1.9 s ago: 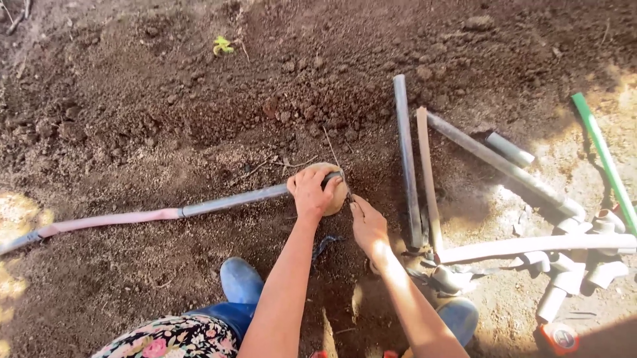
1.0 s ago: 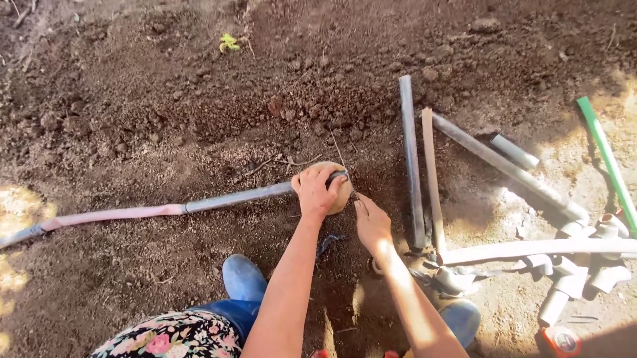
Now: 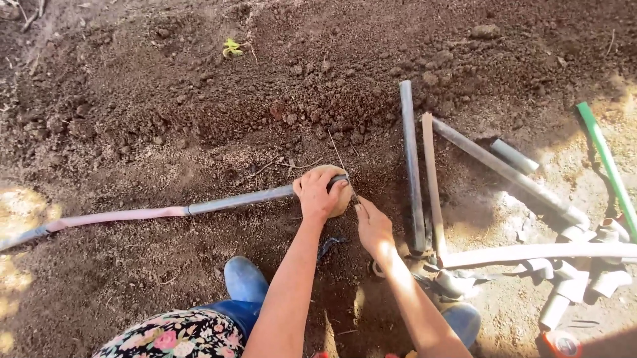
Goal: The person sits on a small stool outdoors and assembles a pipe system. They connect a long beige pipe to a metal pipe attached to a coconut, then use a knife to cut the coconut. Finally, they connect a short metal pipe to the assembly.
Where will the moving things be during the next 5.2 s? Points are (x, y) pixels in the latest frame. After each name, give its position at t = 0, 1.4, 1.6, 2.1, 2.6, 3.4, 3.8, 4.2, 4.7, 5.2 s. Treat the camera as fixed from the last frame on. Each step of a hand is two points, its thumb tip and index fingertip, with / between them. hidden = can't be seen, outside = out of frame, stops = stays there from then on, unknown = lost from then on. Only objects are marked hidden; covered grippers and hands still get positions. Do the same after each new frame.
thin metal saw blade: (347, 178) (352, 191) (351, 185) (348, 183) (347, 179) (354, 192) (353, 190) (347, 175) (370, 203) (361, 215)
right hand: (358, 206)/(359, 201) (361, 215)/(362, 209) (362, 214)/(362, 208) (359, 208)/(359, 202) (358, 208)/(358, 202) (363, 221)/(363, 214) (361, 217)/(360, 210) (357, 202)/(357, 196) (384, 245)/(385, 226) (376, 254)/(375, 237)

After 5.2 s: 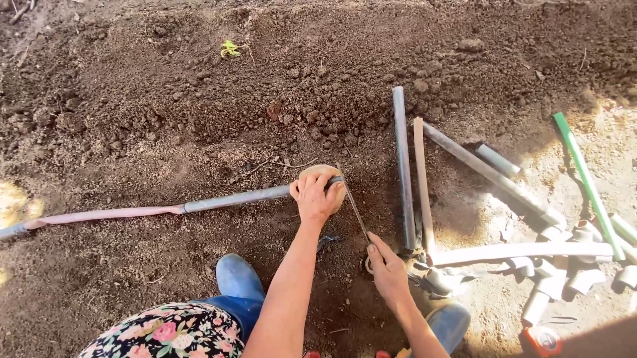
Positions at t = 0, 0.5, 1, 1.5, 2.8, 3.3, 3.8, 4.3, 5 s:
thin metal saw blade: (356, 211) (355, 214) (355, 211) (355, 212) (349, 195) (345, 183) (349, 196) (341, 171) (348, 200)
right hand: (371, 248)/(369, 233) (370, 247)/(368, 234) (370, 244)/(368, 231) (369, 245)/(365, 233) (362, 223)/(360, 214) (354, 208)/(352, 201) (357, 226)/(356, 218) (351, 194)/(349, 188) (357, 229)/(355, 222)

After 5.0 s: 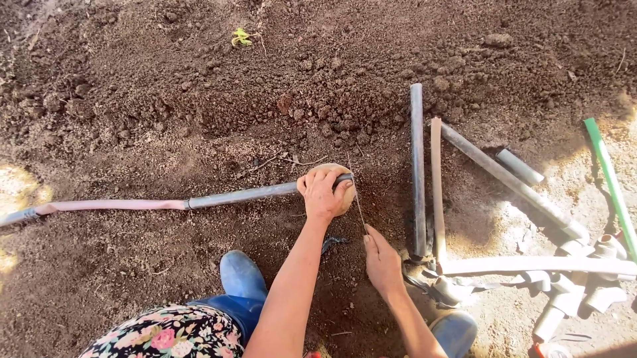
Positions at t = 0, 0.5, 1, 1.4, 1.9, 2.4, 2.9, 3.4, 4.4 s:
thin metal saw blade: (358, 203) (350, 167) (361, 202) (361, 195) (351, 170) (359, 201) (356, 184) stops
right hand: (366, 235)/(364, 225) (361, 192)/(359, 185) (370, 234)/(369, 225) (371, 223)/(369, 214) (359, 195)/(359, 189) (367, 232)/(367, 223) (364, 207)/(364, 200) (362, 208)/(363, 202) (363, 216)/(363, 209)

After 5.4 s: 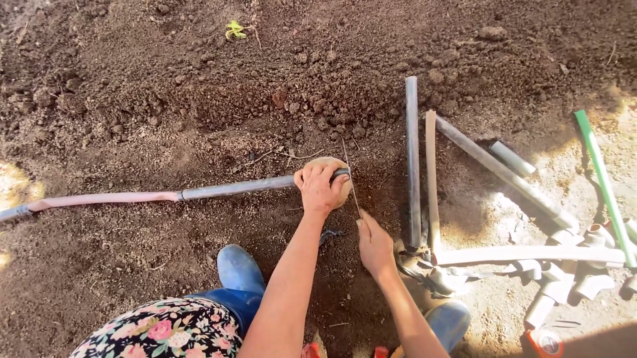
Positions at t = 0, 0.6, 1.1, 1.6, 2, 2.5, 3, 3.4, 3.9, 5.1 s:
thin metal saw blade: (353, 189) (345, 162) (356, 204) (345, 160) (355, 199) (345, 161) (354, 199) (349, 172) (354, 192) (356, 199)
right hand: (360, 218)/(361, 211) (353, 183)/(354, 178) (361, 234)/(363, 224) (353, 181)/(354, 176) (360, 227)/(362, 218) (354, 181)/(354, 177) (362, 228)/(362, 219) (357, 196)/(358, 190) (360, 222)/(361, 213) (362, 226)/(363, 217)

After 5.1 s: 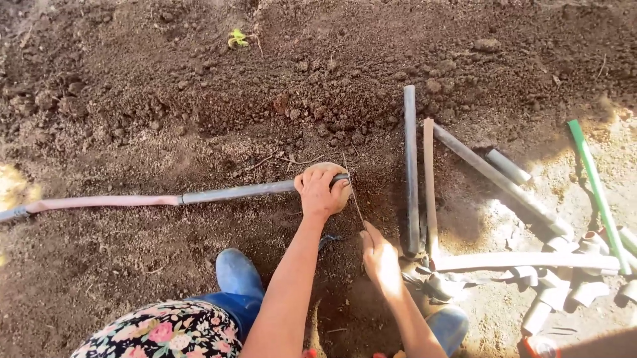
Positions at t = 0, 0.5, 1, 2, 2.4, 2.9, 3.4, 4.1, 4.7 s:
thin metal saw blade: (356, 202) (349, 170) (353, 189) (352, 184) (346, 174) (350, 187) (350, 184) (345, 167) (356, 204)
right hand: (362, 229)/(362, 220) (355, 196)/(357, 192) (361, 214)/(363, 207) (356, 206)/(359, 199) (354, 203)/(358, 197) (357, 214)/(359, 206) (355, 211)/(358, 205) (351, 188)/(354, 184) (362, 231)/(364, 223)

